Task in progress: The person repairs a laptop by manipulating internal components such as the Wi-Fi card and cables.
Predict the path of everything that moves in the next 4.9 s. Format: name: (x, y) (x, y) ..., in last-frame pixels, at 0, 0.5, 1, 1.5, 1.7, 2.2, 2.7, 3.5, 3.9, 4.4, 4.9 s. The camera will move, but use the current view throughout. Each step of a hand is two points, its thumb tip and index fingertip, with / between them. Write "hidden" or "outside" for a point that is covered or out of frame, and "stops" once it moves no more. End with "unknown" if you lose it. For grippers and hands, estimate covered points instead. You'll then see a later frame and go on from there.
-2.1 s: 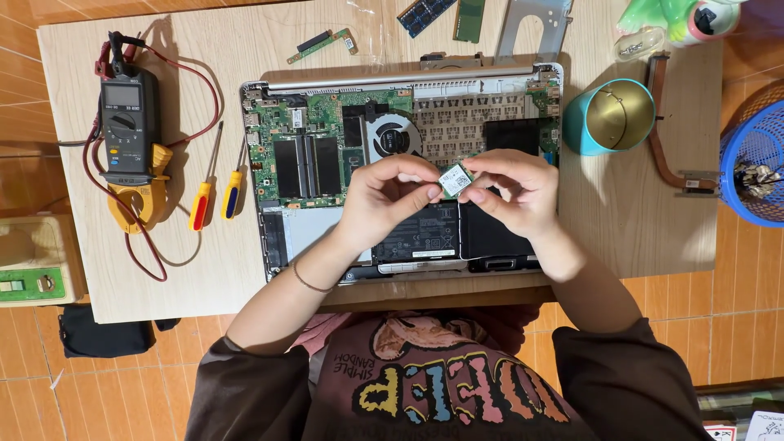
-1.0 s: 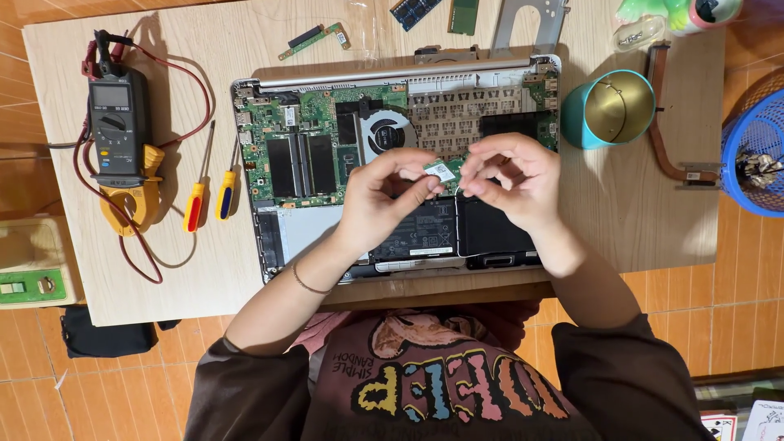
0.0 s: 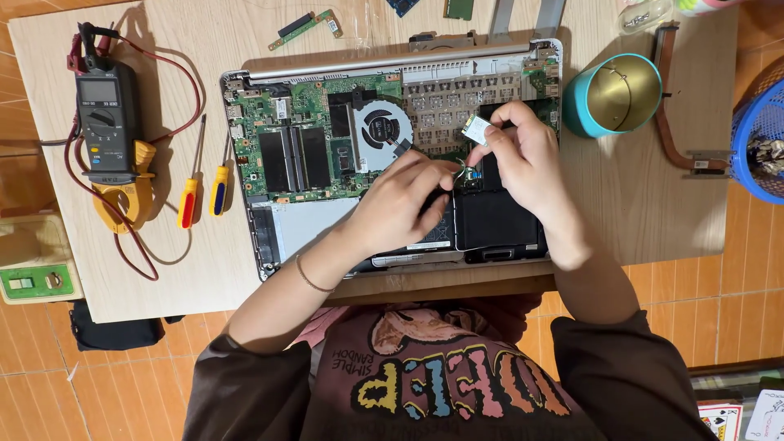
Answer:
small Wi-Fi card with white label: (478, 129) (477, 128) (453, 140) (451, 151) stops
left hand: (441, 202)/(443, 185) (450, 211)/(463, 179) (457, 228)/(464, 214) (455, 228)/(461, 213) (454, 228)/(458, 215) (454, 229)/(456, 215) (453, 229)/(455, 215) (453, 230)/(457, 216) stops
right hand: (489, 126)/(491, 129) (490, 128)/(488, 129) (465, 137)/(468, 136) (462, 139)/(467, 139) (458, 142)/(464, 140) (459, 141)/(465, 141) (462, 142)/(465, 142) (460, 143)/(465, 143) (460, 143)/(465, 142) (454, 146)/(459, 146) (455, 165)/(452, 139)

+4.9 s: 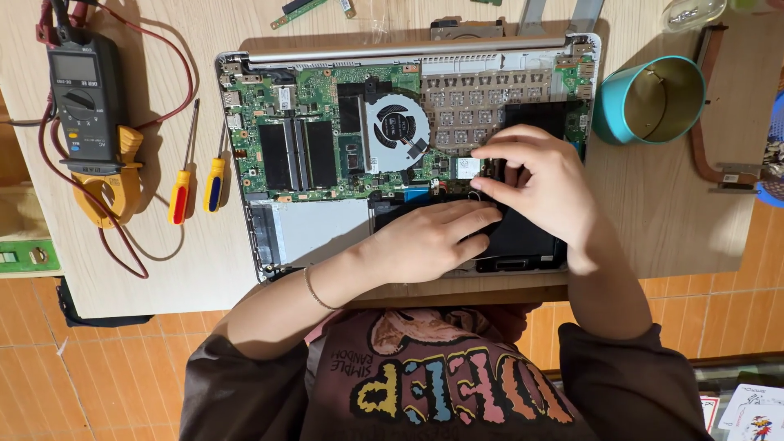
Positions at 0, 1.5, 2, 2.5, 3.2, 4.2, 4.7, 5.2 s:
left hand: (468, 253)/(476, 239) (468, 257)/(473, 244) (468, 261)/(471, 245) (466, 263)/(476, 249) (437, 193)/(441, 175) (437, 194)/(443, 166) (452, 189)/(463, 164) (446, 183)/(454, 160)
right hand: (475, 182)/(475, 153) (472, 181)/(483, 160) (465, 181)/(467, 157) (480, 186)/(474, 160) (484, 187)/(484, 174) (491, 185)/(477, 164) (487, 178)/(491, 165) (483, 172)/(488, 161)

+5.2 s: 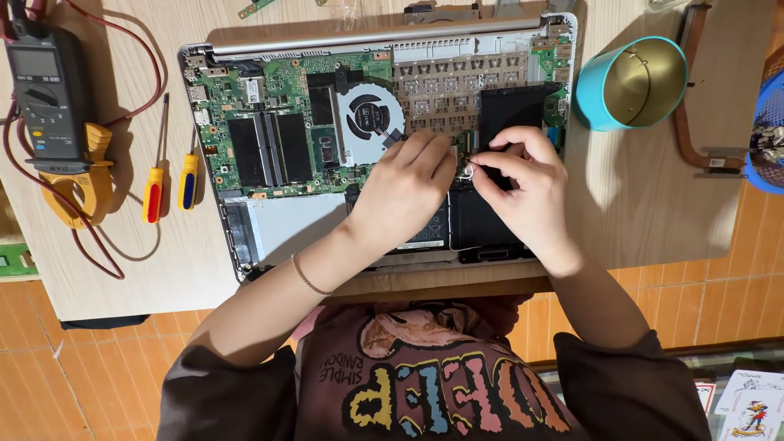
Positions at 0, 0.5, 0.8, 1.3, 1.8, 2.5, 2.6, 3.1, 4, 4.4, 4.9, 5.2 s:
small Wi-Fi card with white label: hidden hidden hidden hidden (455, 161) (453, 163) (455, 163) (457, 159) (461, 150) (462, 141) stops
thin white antenna cable: (464, 175) (465, 176) (465, 176) (464, 177) (465, 180) (468, 185) (468, 185) (468, 185) (468, 185) (474, 165) stops
left hand: (435, 179)/(443, 156) (445, 172)/(458, 149) (441, 167)/(450, 152) (446, 161)/(443, 156) (438, 173)/(446, 155) (443, 174)/(449, 160) (445, 182)/(450, 163) (442, 201)/(449, 156) (447, 185)/(456, 144) (449, 177)/(457, 136) stops
right hand: (473, 167)/(477, 156) (479, 168)/(487, 160) (480, 168)/(490, 160) (481, 165)/(491, 159) (481, 165)/(480, 153) (495, 151)/(493, 133) (493, 155)/(494, 126) (489, 164)/(484, 114) (502, 139)/(499, 109) (490, 142)/(491, 131) (482, 146)/(484, 135) (485, 144)/(489, 132)

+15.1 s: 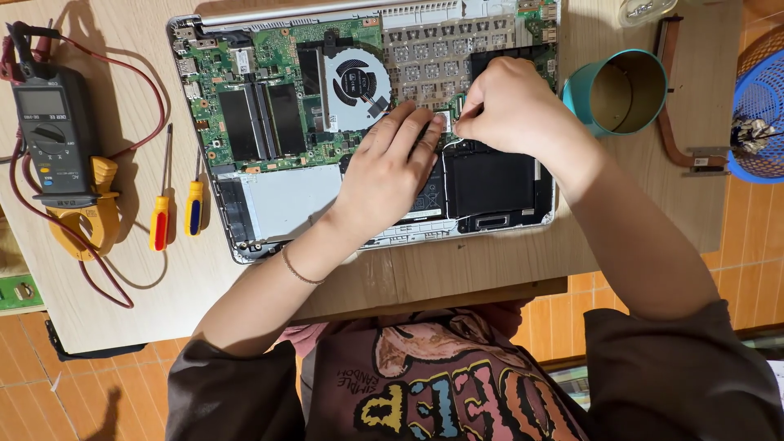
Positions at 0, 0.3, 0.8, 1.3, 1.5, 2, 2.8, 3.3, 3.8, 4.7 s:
small Wi-Fi card with white label: (443, 121) (443, 121) (442, 119) (444, 121) (442, 121) (445, 117) hidden hidden (417, 117) (404, 135)
left hand: (432, 157)/(438, 116) (431, 157)/(437, 116) (431, 156)/(437, 115) (432, 156)/(438, 117) (431, 157)/(437, 118) (431, 154)/(440, 113) (431, 137)/(431, 111) (427, 137)/(432, 111) (421, 126)/(422, 108) (408, 140)/(410, 124)

